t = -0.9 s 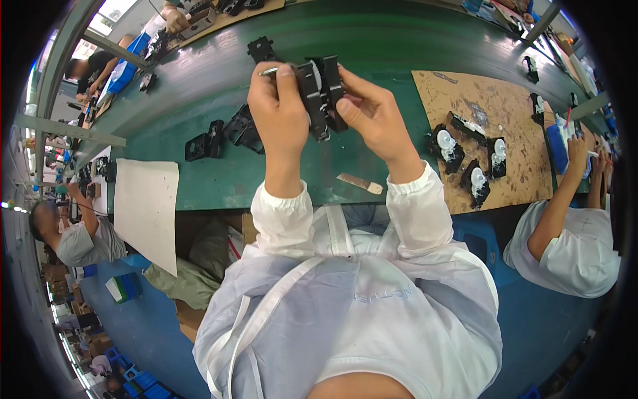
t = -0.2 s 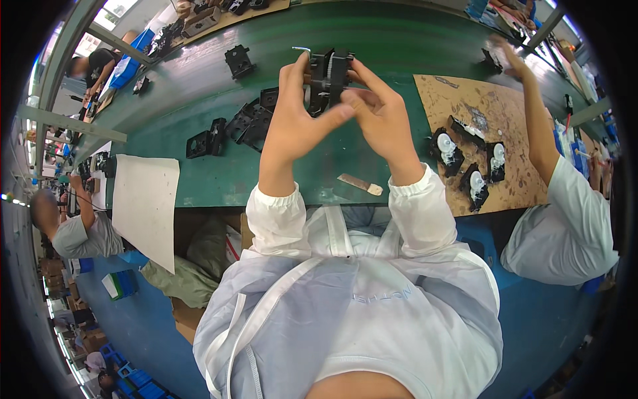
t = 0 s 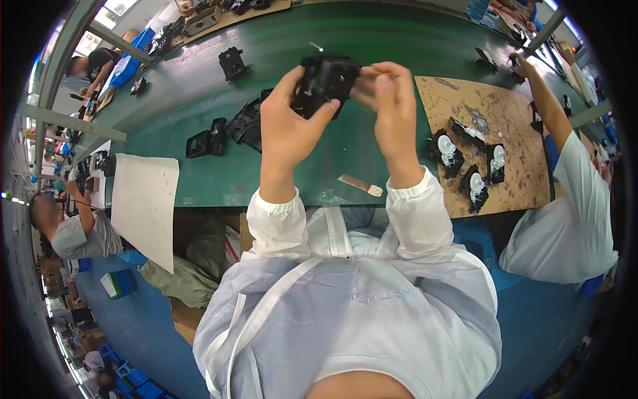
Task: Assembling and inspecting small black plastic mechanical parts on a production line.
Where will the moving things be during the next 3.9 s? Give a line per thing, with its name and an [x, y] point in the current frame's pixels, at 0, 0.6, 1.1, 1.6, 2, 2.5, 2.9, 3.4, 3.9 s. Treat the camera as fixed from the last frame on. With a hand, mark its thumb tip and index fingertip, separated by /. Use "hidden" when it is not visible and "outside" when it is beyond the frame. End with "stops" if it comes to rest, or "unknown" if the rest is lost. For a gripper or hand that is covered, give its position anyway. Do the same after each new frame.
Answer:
black gearbox with cover and metal shaft: [325, 84] [359, 49] [340, 22] stops
black plastic cover: [267, 99] [258, 118] [276, 96] [418, 93] [455, 105] [482, 127] [473, 117] [468, 121] [466, 120]
black mechanism with white gears: [485, 60] [485, 60] [485, 60] [485, 60] [485, 60] [448, 32] [551, 122] [509, 127] [491, 118]
left hand: [334, 112]/[315, 72] [271, 128]/[247, 104] [265, 108]/[284, 88] [386, 90]/[388, 90] [398, 49]/[390, 48] [398, 18]/[394, 15] [392, 42]/[396, 48] [395, 62]/[399, 69] [402, 73]/[402, 80]
right hand: [378, 76]/[361, 64] [373, 21]/[362, 29] [317, 81]/[303, 66] [410, 113]/[406, 84] [459, 122]/[431, 92] [473, 135]/[464, 99] [457, 109]/[449, 74] [448, 107]/[443, 71] [453, 102]/[435, 74]

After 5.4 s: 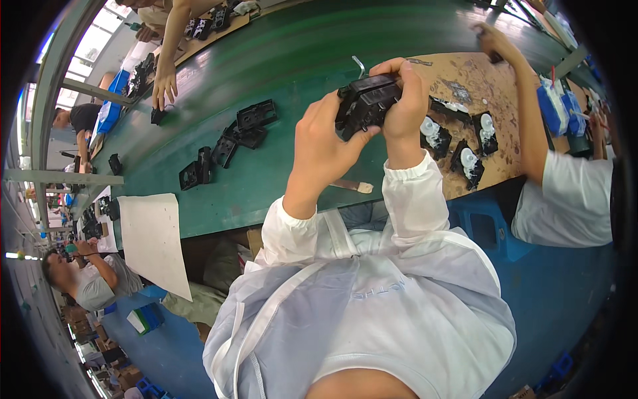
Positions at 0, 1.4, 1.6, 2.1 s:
black plastic cover: [373, 108] [300, 55] stops
black mechanism with white gears: [355, 100] [296, 50] stops
black plastic cover: [257, 114] [372, 132] [376, 128] [372, 131]
black mechanism with white gears: [451, 111] [451, 111] [449, 113] [430, 107]
left hand: [367, 132]/[351, 99] [420, 102]/[422, 84] [430, 119]/[434, 95] [414, 68]/[412, 55]
right hand: [402, 71]/[375, 64] [362, 157]/[362, 142] [361, 148]/[363, 127] [368, 147]/[373, 127]

